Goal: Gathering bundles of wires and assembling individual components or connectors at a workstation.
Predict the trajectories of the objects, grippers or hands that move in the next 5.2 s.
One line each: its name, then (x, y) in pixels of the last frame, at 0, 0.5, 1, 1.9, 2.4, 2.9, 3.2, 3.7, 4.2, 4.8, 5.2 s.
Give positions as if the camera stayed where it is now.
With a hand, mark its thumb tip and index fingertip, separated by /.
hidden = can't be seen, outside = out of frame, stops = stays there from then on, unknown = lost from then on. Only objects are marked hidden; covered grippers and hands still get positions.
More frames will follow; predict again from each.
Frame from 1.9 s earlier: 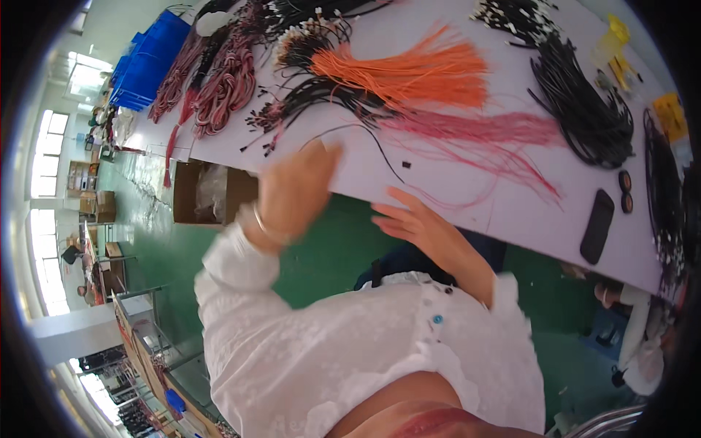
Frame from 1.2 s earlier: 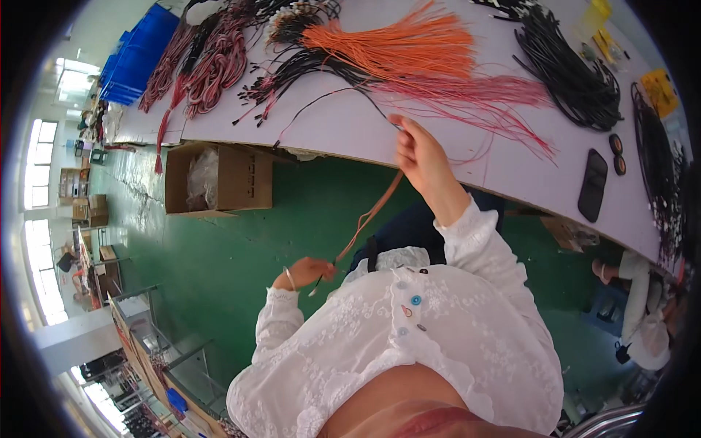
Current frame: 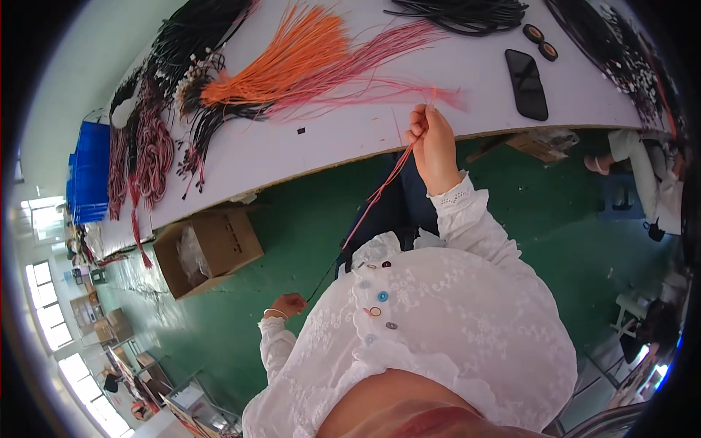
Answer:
orange and pink wire bunch: (379, 193) (449, 155) (447, 118) (437, 123) (438, 122) (439, 124) (436, 126) (438, 120) (432, 127) (435, 113) (474, 129)
left hand: (304, 303)/(305, 302) (387, 120)/(394, 98) (410, 90)/(416, 84) (406, 94)/(420, 100) (409, 102)/(421, 102) (409, 102)/(417, 100) (409, 102)/(417, 100) (412, 105)/(419, 100) (411, 107)/(418, 104) (427, 105)/(426, 106) (472, 69)/(472, 67)
right hand: (430, 107)/(417, 110) (445, 126)/(440, 141) (457, 122)/(448, 141) (448, 133)/(434, 146) (450, 131)/(436, 145) (450, 134)/(435, 149) (449, 135)/(434, 149) (448, 131)/(433, 138) (442, 140)/(430, 135) (448, 119)/(442, 111) (488, 103)/(486, 95)

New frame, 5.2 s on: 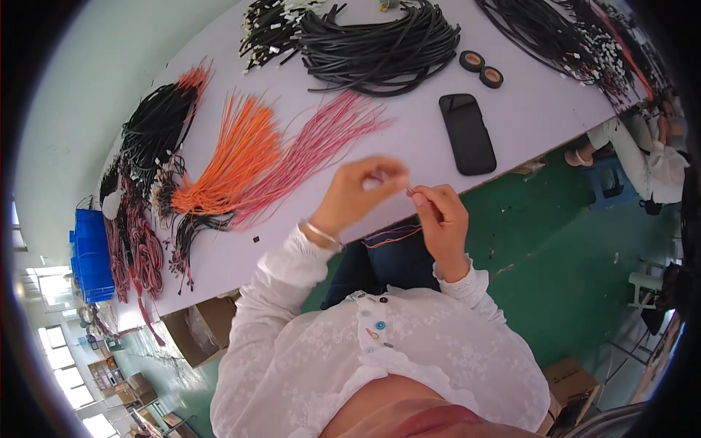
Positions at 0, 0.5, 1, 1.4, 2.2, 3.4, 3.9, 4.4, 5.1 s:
orange and pink wire bunch: (405, 232) (431, 222) (336, 326) (343, 300) (343, 301) (334, 308) (341, 316) (329, 289) (319, 300)
black sleeving tube: hidden (357, 122) (336, 283) (321, 306) (320, 304) (322, 310) (310, 304) (300, 299) (302, 307)
left hand: (393, 166)/(394, 161) (391, 120)/(402, 105) (317, 290)/(327, 268) (315, 316)/(320, 301) (311, 313)/(317, 299) (313, 318)/(322, 305) (328, 307)/(330, 303) (296, 303)/(294, 299) (305, 307)/(299, 301)
right hand: (417, 198)/(414, 189) (469, 180)/(455, 183) (344, 320)/(337, 325) (357, 300)/(347, 294) (356, 301)/(349, 293) (354, 307)/(336, 306) (320, 301)/(311, 253) (350, 288)/(347, 280) (334, 298)/(335, 291)

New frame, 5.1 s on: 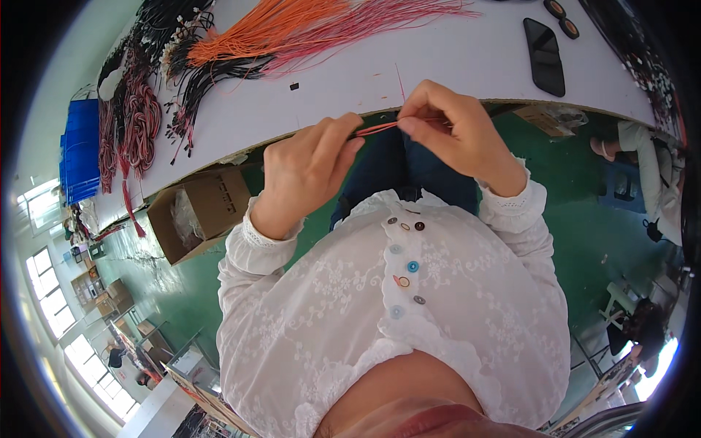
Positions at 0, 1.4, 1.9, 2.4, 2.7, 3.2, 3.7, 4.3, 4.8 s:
orange and pink wire bunch: (381, 127) (384, 133) (389, 137) (391, 128) (400, 124) (395, 122) (396, 126) (405, 127) (398, 108)
black sleeving tube: (353, 136) (360, 137) (349, 147) (347, 136) (349, 132) (362, 127) (381, 130) (377, 126) (384, 111)
left hand: (356, 137)/(353, 125) (365, 141)/(364, 129) (364, 141)/(370, 132) (364, 136)/(367, 126) (366, 132)/(370, 119) (365, 132)/(368, 119) (385, 134)/(387, 121) (375, 131)/(381, 119) (372, 117)/(379, 109)
right hand: (404, 126)/(407, 120) (405, 133)/(407, 128) (409, 135)/(405, 132) (414, 126)/(413, 125) (422, 120)/(415, 117) (421, 121)/(422, 119) (412, 119)/(401, 105) (418, 124)/(414, 120) (412, 115)/(411, 107)

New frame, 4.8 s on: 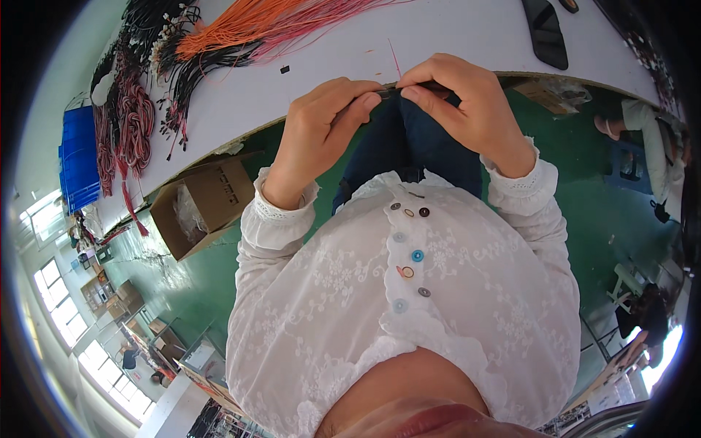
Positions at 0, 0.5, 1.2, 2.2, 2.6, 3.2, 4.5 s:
orange and pink wire bunch: (396, 88) (392, 94) (313, 189) (443, 164) (165, 67) hidden hidden
black sleeving tube: (381, 92) (378, 98) (313, 189) (443, 164) (165, 67) outside hidden
left hand: (369, 99)/(376, 90) (370, 107)/(372, 97) (188, 178)/(202, 165) (380, 195)/(362, 193) (118, 123)/(118, 120) (138, 2)/(134, 1) (256, 180)/(254, 178)
right hand: (412, 95)/(410, 86) (403, 103)/(401, 94) (428, 111)/(403, 110) (608, 93)/(597, 129) (453, 29)/(429, 37) (476, 38)/(462, 50) (249, 106)/(241, 120)

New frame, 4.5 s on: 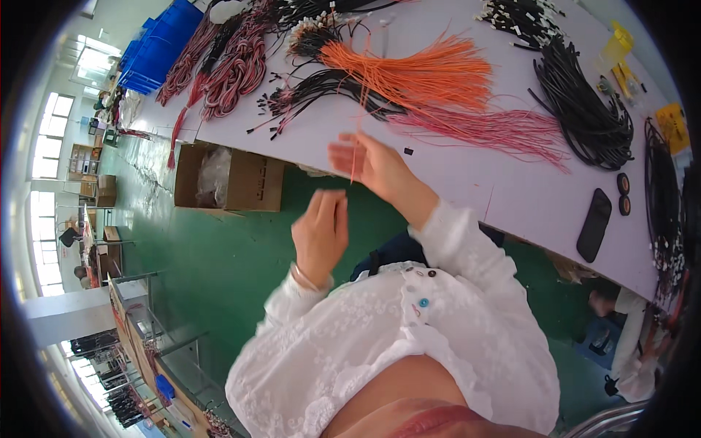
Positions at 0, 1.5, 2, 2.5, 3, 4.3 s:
orange wire with black end: (360, 120) (391, 198) (394, 203) (404, 205) (411, 230) (382, 199)
left hand: (338, 200)/(338, 197) (338, 256)/(341, 257) (382, 169)/(383, 154) (386, 186)/(392, 181) (314, 109)/(307, 99) (340, 222)/(340, 215)
right hand: (363, 132)/(345, 136) (437, 74)/(420, 87) (401, 139)/(394, 162) (403, 190)/(399, 198) (430, 201)/(417, 206) (389, 158)/(380, 168)

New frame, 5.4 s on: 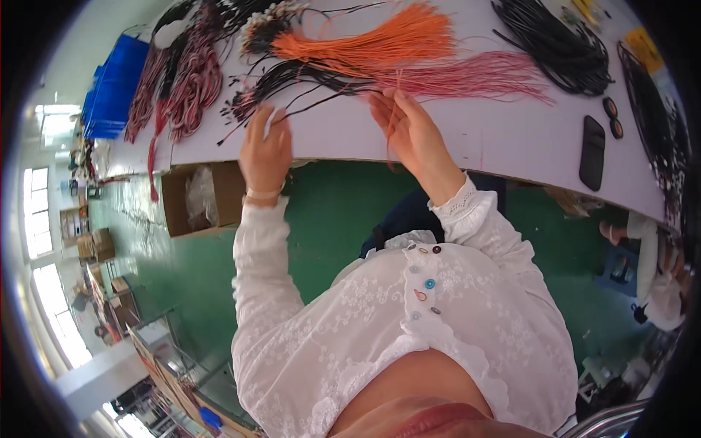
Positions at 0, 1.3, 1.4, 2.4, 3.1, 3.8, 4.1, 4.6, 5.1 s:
orange wire with black end: (390, 137) (573, 191) (586, 216) (495, 193) (494, 197) (530, 146) (529, 143) (522, 144) (519, 149)
pink wire with black end: (340, 95) (581, 140) (595, 176) (513, 162) (517, 170) (507, 189) (508, 191) (513, 201) (509, 197)
left hand: (289, 125)/(286, 117) (430, 73)/(426, 40) (431, 63)/(425, 33) (497, 115)/(510, 115) (514, 132)/(521, 137) (521, 158)/(521, 153) (520, 159)/(521, 151) (513, 150)/(518, 138) (516, 146)/(520, 139)
right hand: (401, 93)/(389, 93) (634, 182)/(632, 183) (654, 225)/(652, 229) (528, 215)/(515, 218) (528, 214)/(516, 218) (535, 158)/(527, 141) (532, 153)/(520, 136) (522, 158)/(510, 145) (519, 160)/(508, 148)

